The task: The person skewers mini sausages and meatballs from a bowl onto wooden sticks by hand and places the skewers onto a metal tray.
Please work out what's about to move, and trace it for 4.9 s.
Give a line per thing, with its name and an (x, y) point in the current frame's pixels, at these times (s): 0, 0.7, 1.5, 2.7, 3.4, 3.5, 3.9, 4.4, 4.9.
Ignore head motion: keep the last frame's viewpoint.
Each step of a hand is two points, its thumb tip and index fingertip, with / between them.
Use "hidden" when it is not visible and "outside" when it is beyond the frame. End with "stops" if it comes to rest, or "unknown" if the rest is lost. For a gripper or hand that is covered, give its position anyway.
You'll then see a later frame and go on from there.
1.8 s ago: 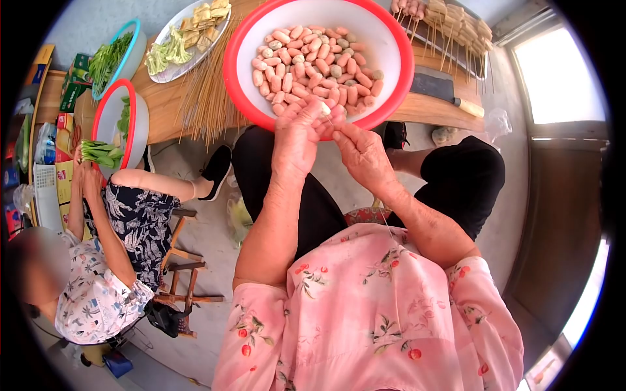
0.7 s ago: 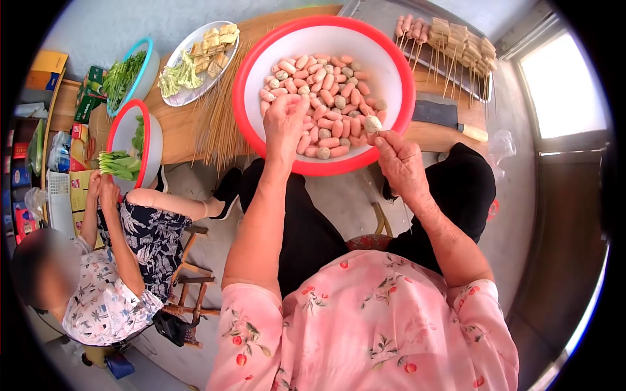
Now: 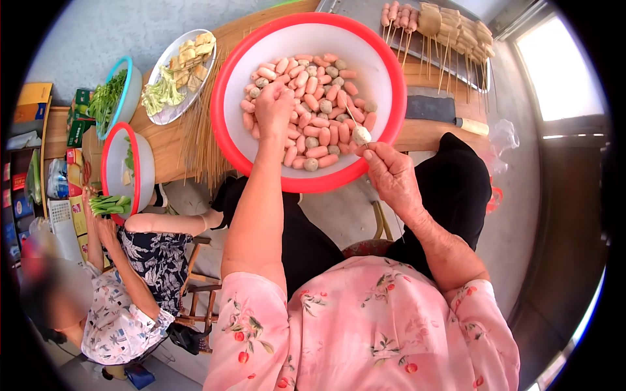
wooden skewer: (372, 152) (338, 208) (338, 209) (325, 198) (388, 156) (389, 156) (382, 157) (336, 188) (314, 200)
pale round meatball: (361, 136) (324, 191) (322, 193) (295, 168) (375, 126) (375, 126) (370, 132) (320, 165) (294, 181)
pale round meatball: hidden (276, 144) (276, 143) (283, 150) (369, 107) (369, 108) (360, 112) (304, 148) (279, 166)
pale round meatball: hidden hidden hidden hidden hidden hidden (316, 101) (262, 128) (257, 134)
left hand: (291, 94)/(281, 90) (262, 138)/(274, 131) (263, 136)/(273, 133) (272, 143)/(283, 139) (331, 107)/(320, 95) (338, 107)/(328, 93) (321, 103)/(315, 89) (252, 121)/(257, 118) (242, 126)/(252, 117)
right hand: (367, 153)/(361, 153) (334, 206)/(330, 207) (333, 209)/(330, 210) (302, 182)/(309, 187) (381, 145)/(372, 147) (379, 150)/(377, 152) (374, 154)/(372, 161) (328, 189)/(327, 185) (306, 202)/(309, 198)

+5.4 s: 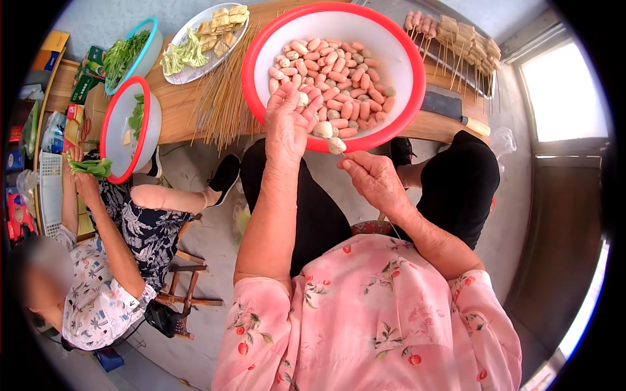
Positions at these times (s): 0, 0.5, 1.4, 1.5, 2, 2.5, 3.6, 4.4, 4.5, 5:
wooden skewer: (353, 165) (350, 164) (346, 147) (358, 134) (405, 121) (406, 122) (358, 154) (355, 153) (354, 152) (343, 155)
pale round meatball: (336, 146) (334, 140) (327, 124) (345, 112) (397, 98) (398, 100) (343, 133) (340, 135) (339, 133) (333, 132)
pale round meatball: (324, 130) (322, 124) (315, 108) (334, 95) (392, 80) (393, 83) (329, 117) (328, 119) (327, 117) (323, 116)
pale round meatball: (301, 99) (309, 100) (307, 95) (327, 80) (387, 65) (389, 69) (319, 102) (318, 104) (319, 102) (315, 100)
left hand: (293, 89)/(294, 84) (304, 90)/(306, 87) (298, 81)/(306, 81) (296, 76)/(304, 77) (339, 106)/(337, 96) (358, 108)/(361, 99) (291, 78)/(297, 73) (293, 74)/(301, 75) (298, 77)/(305, 78) (290, 74)/(311, 78)
right hand: (346, 164)/(346, 165) (343, 156)/(340, 162) (336, 145)/(334, 142) (353, 134)/(350, 131) (401, 118)/(395, 117) (403, 120)/(394, 118) (356, 153)/(349, 154) (351, 155)/(348, 155) (349, 153)/(348, 152) (340, 161)/(339, 158)

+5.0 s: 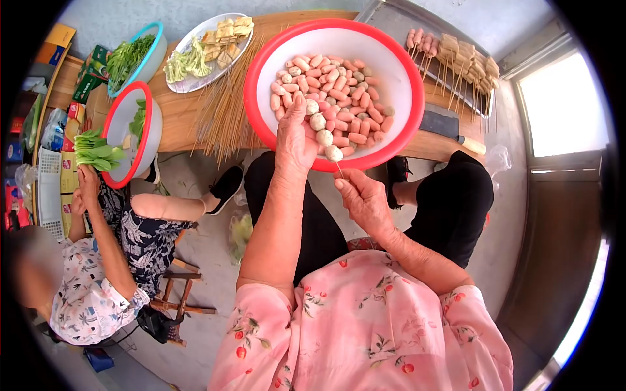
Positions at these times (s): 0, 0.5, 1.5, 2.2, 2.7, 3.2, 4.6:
wooden skewer: (342, 176) (334, 177) (371, 156) (427, 35) (412, 30) (410, 30) (395, 63)
pale round meatball: (334, 153) (323, 159) (373, 112) outside outside outside (427, 37)
pale round meatball: (324, 138) (315, 142) (363, 95) outside outside outside (420, 34)
pale round meatball: (317, 121) (306, 126) (355, 80) outside outside outside (415, 30)
pale round meatball: (311, 107) (300, 112) (348, 66) outside outside outside (411, 25)
left hand: (294, 94)/(314, 99) (290, 98)/(311, 100) (301, 70)/(322, 72) (360, 73)/(357, 75) (393, 156)/(381, 137) (379, 159)/(391, 131) (363, 168)/(378, 142)
right hand: (339, 183)/(338, 179) (336, 187)/(334, 183) (387, 183)/(381, 178) (426, 40)/(416, 43) (410, 33)/(413, 26) (408, 33)/(402, 35) (391, 54)/(389, 50)

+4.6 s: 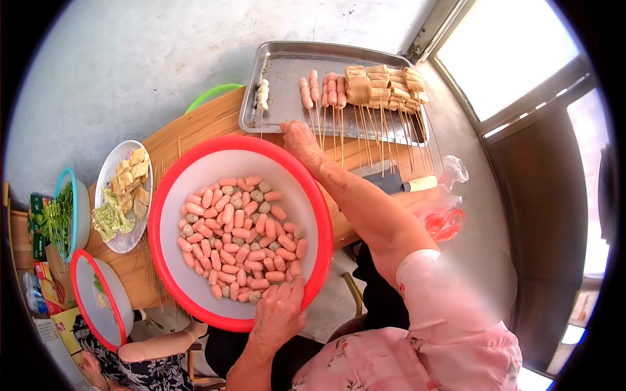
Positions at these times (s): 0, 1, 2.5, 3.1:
rectangular metal tray: (331, 92) (331, 104) (331, 105) (324, 109)
left hand: (298, 306)/(302, 277) (299, 307)/(301, 280) (300, 304)/(301, 280) (302, 301)/(300, 289)
right hand: (286, 136)/(284, 132) (325, 157)/(323, 155) (324, 158)/(324, 161) (345, 153)/(350, 162)

